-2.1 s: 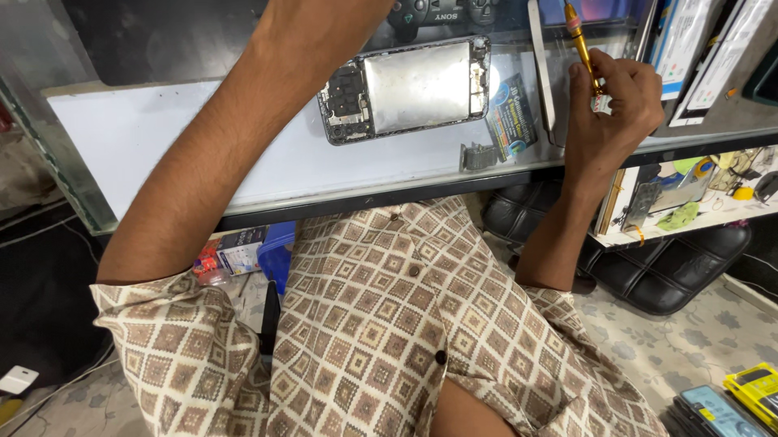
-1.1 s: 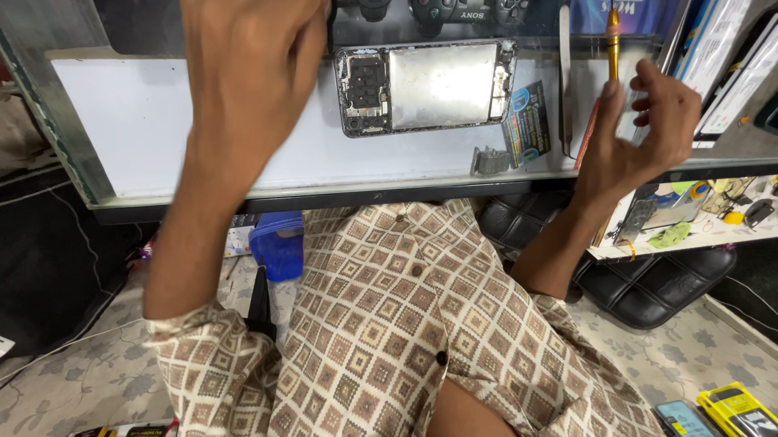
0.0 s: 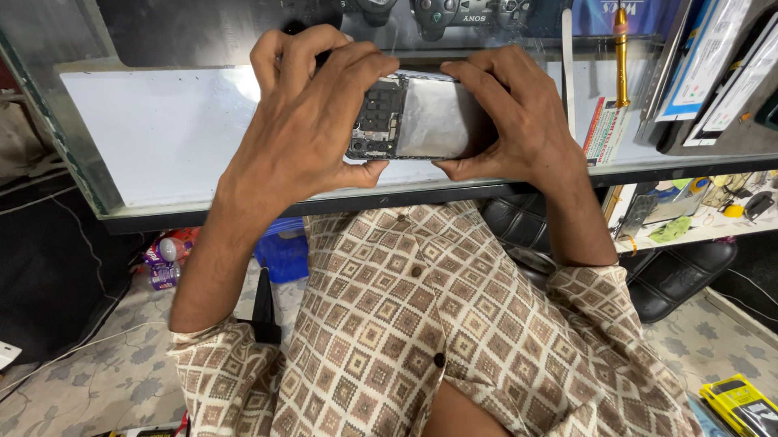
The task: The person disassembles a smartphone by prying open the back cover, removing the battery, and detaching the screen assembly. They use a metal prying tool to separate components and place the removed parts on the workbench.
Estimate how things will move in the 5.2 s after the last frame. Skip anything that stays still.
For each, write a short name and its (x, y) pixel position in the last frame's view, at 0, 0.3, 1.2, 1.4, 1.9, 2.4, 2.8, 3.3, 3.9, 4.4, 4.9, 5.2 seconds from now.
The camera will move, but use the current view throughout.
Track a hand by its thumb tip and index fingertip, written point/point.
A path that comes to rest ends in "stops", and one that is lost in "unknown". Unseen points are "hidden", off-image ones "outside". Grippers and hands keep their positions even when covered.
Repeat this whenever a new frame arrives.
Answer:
opened smartphone with cracked screen: (423, 117) (441, 83) (445, 103) (445, 96) (433, 84) (441, 100) (452, 121) (431, 115) (438, 86) (423, 118) (450, 123) (463, 149)
left hand: (387, 176)/(381, 68) (412, 156)/(327, 15) (430, 138)/(422, 60) (427, 128)/(417, 54) (423, 124)/(409, 48) (424, 135)/(390, 45) (434, 145)/(433, 135) (421, 134)/(425, 123) (413, 134)/(387, 83) (418, 161)/(411, 135) (413, 151)/(376, 143) (409, 176)/(411, 179)
right hand: (440, 161)/(451, 68) (431, 159)/(487, 49) (474, 125)/(461, 88) (466, 122)/(457, 82) (446, 125)/(487, 58) (442, 142)/(470, 87) (439, 166)/(467, 121) (437, 166)/(451, 120) (452, 144)/(474, 74) (485, 175)/(437, 100) (470, 201)/(465, 105) (467, 230)/(456, 146)

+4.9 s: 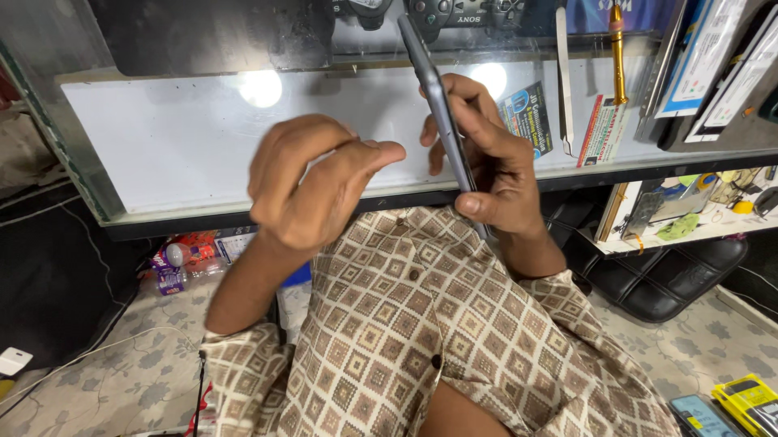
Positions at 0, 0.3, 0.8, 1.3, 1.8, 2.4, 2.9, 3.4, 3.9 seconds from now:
opened smartphone with cracked screen: (445, 125) (452, 150) (455, 168) (449, 176) (469, 116) (415, 78) (404, 126) (396, 147) (392, 144)
metal tweezers: (564, 80) (564, 80) (564, 80) (564, 80) (564, 80) (564, 80) (688, 121) (612, 91) (574, 126)
left hand: (403, 153)/(366, 145) (397, 177)/(399, 180) (398, 203)/(404, 216) (377, 201)/(393, 211) (443, 185)/(426, 122) (395, 140)/(386, 97) (364, 162)/(368, 133) (357, 172)/(364, 156) (360, 167)/(364, 152)
right hand: (461, 202)/(454, 106) (459, 231)/(445, 147) (457, 253)/(448, 180) (461, 263)/(446, 198) (441, 173)/(520, 55) (546, 114)/(589, 78) (645, 126)/(663, 110) (559, 115)/(559, 95) (502, 142)/(514, 123)

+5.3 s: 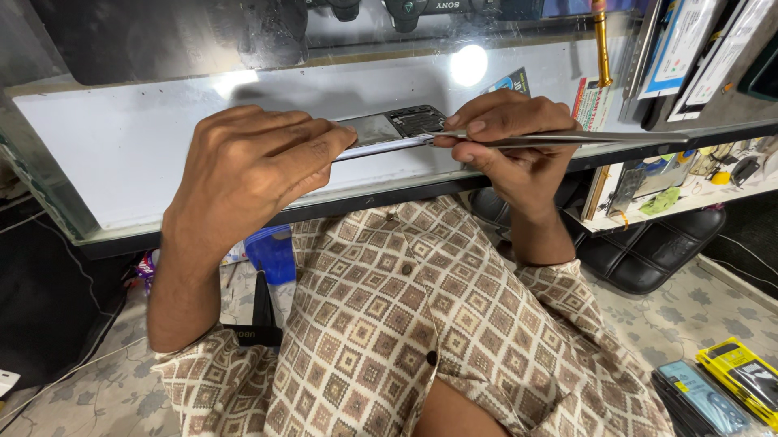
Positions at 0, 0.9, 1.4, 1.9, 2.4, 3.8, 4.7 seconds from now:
opened smartphone with cracked screen: (371, 135) (375, 123) (426, 98) (424, 112) (421, 119) (441, 135) (451, 124)
metal tweezers: (559, 138) (510, 47) (509, 36) stops
small SIM card tray: hidden hidden hidden hidden hidden (368, 101) (292, 51)
left hand: (338, 158)/(343, 140) (341, 151)/(346, 125) (404, 152)/(401, 118) (361, 100)/(343, 64) (348, 104)/(301, 97) (380, 112)/(376, 84) (264, 18)/(237, 5)
right hand: (460, 146)/(482, 130) (499, 88)/(516, 79) (437, 147)/(462, 66) (420, 129)/(446, 44) (413, 141)/(465, 34) (434, 150)/(486, 55) (441, 131)/(488, 37)

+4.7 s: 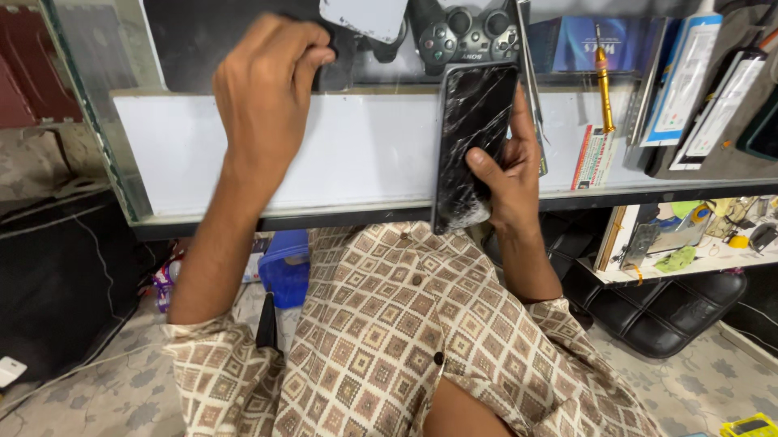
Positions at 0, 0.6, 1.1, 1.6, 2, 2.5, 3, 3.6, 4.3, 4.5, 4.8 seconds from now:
opened smartphone with cracked screen: (475, 146) (477, 117) (467, 99) (458, 88) (463, 91) (465, 89) (435, 115) stops
small SIM card tray: (354, 67) (312, 30) stops
left hand: (337, 43)/(319, 31) (465, 141)/(427, 29) (448, 128)/(449, 44) (455, 132)/(443, 42) (454, 121)/(428, 66) (453, 113)/(432, 76) (423, 102)/(396, 74) (420, 106)/(394, 96) (414, 114)/(397, 92) (412, 116)/(400, 92) (410, 114)/(404, 95)
right hand: (467, 148)/(511, 78) (508, 88)/(437, 105) (490, 96)/(483, 23) (476, 92)/(462, 27) (500, 80)/(422, 77) (538, 63)/(422, 86) (440, 139)/(421, 44) (438, 150)/(413, 58) (437, 146)/(415, 60) (435, 147)/(413, 58) (432, 145)/(414, 53)

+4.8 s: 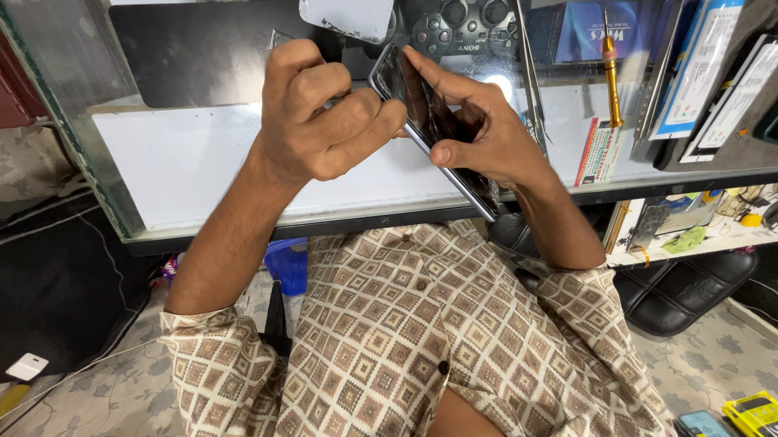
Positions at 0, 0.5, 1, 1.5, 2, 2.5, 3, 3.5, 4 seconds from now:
opened smartphone with cracked screen: (434, 131) (437, 128) (436, 137) (423, 126) (443, 108) (458, 156) (454, 146) (459, 129) (450, 136)
left hand: (407, 128)/(400, 109) (407, 109)/(411, 107) (422, 156)/(413, 124) (453, 156)/(428, 165) (475, 212)/(461, 211) (393, 151)/(369, 162) (422, 170)/(378, 125) (415, 117)/(367, 100) (433, 177)/(374, 97)
right hand: (431, 163)/(410, 57) (432, 155)/(415, 51) (424, 136)/(410, 55) (425, 132)/(412, 56) (446, 110)/(444, 31) (561, 142)/(439, 59) (511, 195)/(424, 121) (551, 154)/(460, 113) (522, 182)/(437, 125)

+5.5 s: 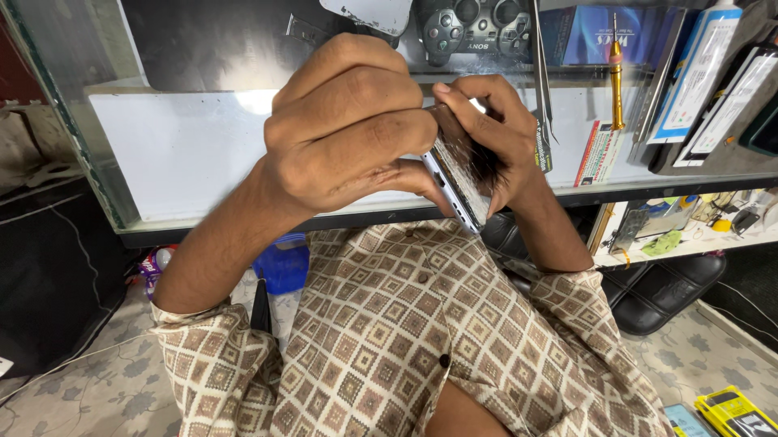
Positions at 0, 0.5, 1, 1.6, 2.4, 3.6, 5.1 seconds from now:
opened smartphone with cracked screen: (459, 164) (462, 160) (462, 171) (466, 178) (466, 172) (483, 121) (485, 145)
left hand: (449, 198)/(429, 131) (461, 193)/(430, 121) (470, 210)/(430, 134) (462, 213)/(444, 147) (462, 214)/(451, 150) (439, 87)/(450, 82) (460, 146)/(480, 95)
right hand: (449, 207)/(442, 87) (438, 183)/(445, 83) (422, 175)/(438, 88) (433, 175)/(440, 98) (485, 214)/(440, 97) (499, 161)/(455, 94) (488, 118)/(465, 99)

